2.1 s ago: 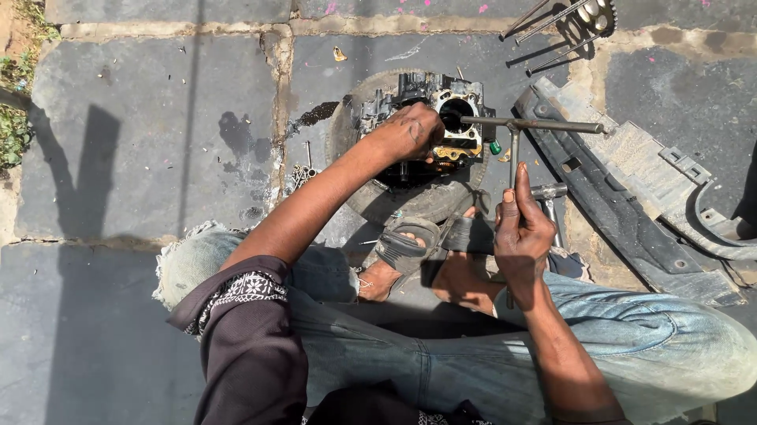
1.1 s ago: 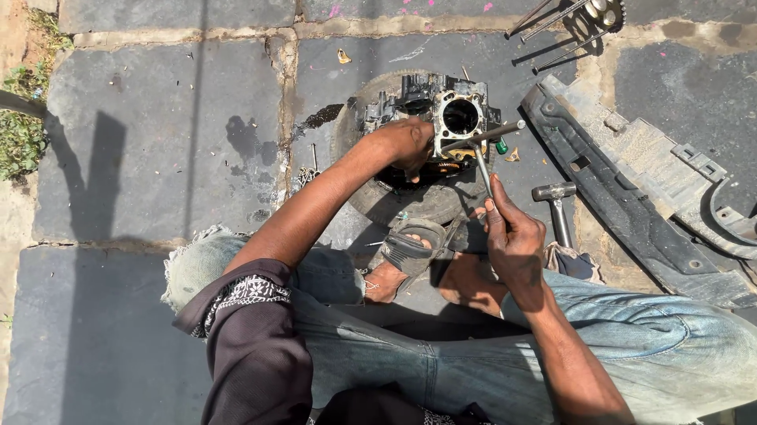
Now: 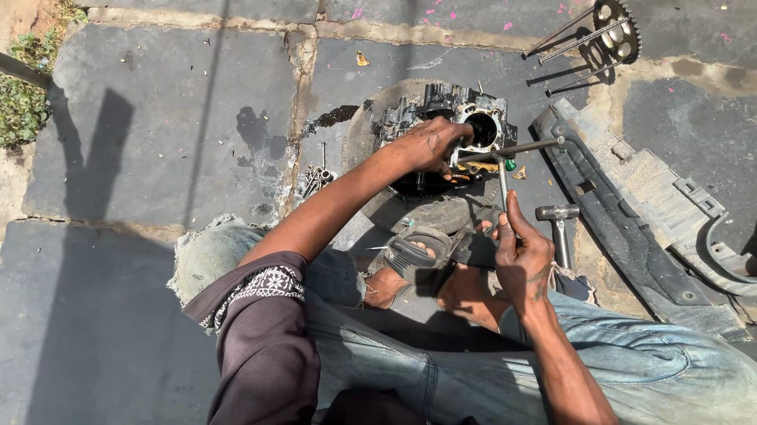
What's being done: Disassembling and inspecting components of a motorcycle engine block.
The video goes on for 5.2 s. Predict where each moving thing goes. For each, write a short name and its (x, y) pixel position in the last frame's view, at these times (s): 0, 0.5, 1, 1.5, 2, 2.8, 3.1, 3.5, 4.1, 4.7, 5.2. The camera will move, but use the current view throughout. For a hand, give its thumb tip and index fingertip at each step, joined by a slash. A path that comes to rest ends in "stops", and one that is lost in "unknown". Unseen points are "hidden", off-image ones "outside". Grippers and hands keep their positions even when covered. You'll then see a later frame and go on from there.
metal T-handle socket wrench: (503, 183) (498, 180) (516, 181) (517, 182) (501, 186) (541, 177) (533, 177) (543, 177) (553, 176) stops
left hand: (445, 176)/(466, 140) (446, 174)/(471, 132) (448, 178)/(472, 137) (446, 176)/(469, 139) (450, 174)/(470, 138) (458, 170)/(457, 151) (457, 167)/(458, 148) (460, 158)/(449, 155) (463, 167)/(454, 171) (465, 164)/(455, 163) (469, 160)/(461, 168)
right hand: (501, 222)/(509, 191) (511, 219)/(520, 189) (510, 225)/(522, 197) (510, 226)/(519, 197) (500, 221)/(507, 191) (533, 217)/(548, 189) (526, 217)/(540, 189) (534, 216)/(547, 188) (543, 212)/(556, 185) stops

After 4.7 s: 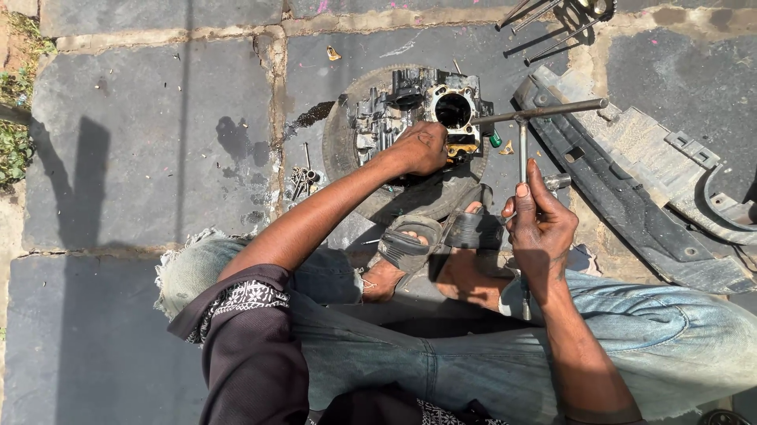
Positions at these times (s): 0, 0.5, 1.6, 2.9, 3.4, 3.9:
metal T-handle socket wrench: (523, 153) (526, 153) (535, 154) (502, 164) (499, 168) (525, 163)
left hand: (442, 150)/(433, 150) (445, 145)/(439, 154) (458, 144)/(447, 142) (453, 196)/(450, 164) (448, 165)/(450, 129) (447, 162)/(449, 128)
right hand: (517, 191)/(527, 162) (519, 191)/(530, 162) (529, 188)/(539, 159) (505, 200)/(512, 173) (510, 205)/(517, 177) (507, 206)/(518, 175)

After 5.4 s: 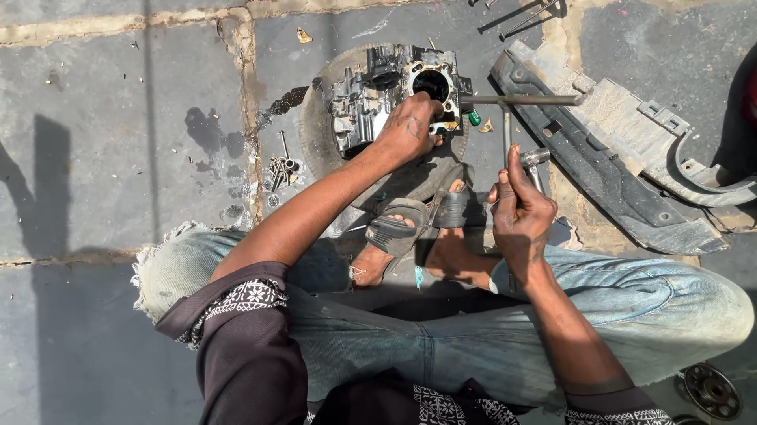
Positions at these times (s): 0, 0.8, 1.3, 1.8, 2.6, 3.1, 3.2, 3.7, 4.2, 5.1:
metal T-handle socket wrench: (507, 136) (504, 137) (486, 149) (483, 152) (479, 148) (478, 146) (483, 144) (478, 148) (503, 137) (534, 149)
left hand: (437, 143)/(437, 115) (436, 138)/(434, 118) (434, 141)/(433, 124) (432, 142)/(430, 129) (433, 140)/(433, 123) (428, 131)/(427, 137) (426, 128)/(426, 134) (434, 122)/(427, 129) (434, 121)/(423, 130) (487, 179)/(486, 165)
right hand: (505, 176)/(517, 146) (496, 178)/(506, 150) (485, 183)/(492, 154) (484, 188)/(491, 157) (481, 181)/(491, 152) (490, 175)/(500, 146) (484, 177)/(492, 148) (482, 179)/(490, 151) (501, 175)/(513, 145) (523, 174)/(538, 149)

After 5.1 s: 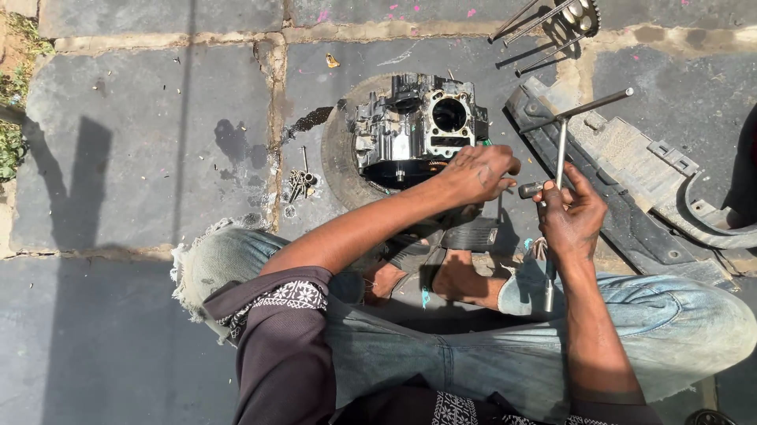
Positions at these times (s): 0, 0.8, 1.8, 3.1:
metal T-handle socket wrench: (561, 159) (542, 179) (500, 180) (500, 180)
motorcycle engine block: (420, 129) (412, 125) (407, 100) (429, 98)
left hand: (512, 187)/(511, 174) (436, 86)/(410, 44) (417, 86)/(386, 40) (419, 97)/(388, 51)
right hand: (547, 183)/(563, 161) (538, 198)/(551, 184) (418, 165)/(431, 134) (412, 148)/(431, 114)

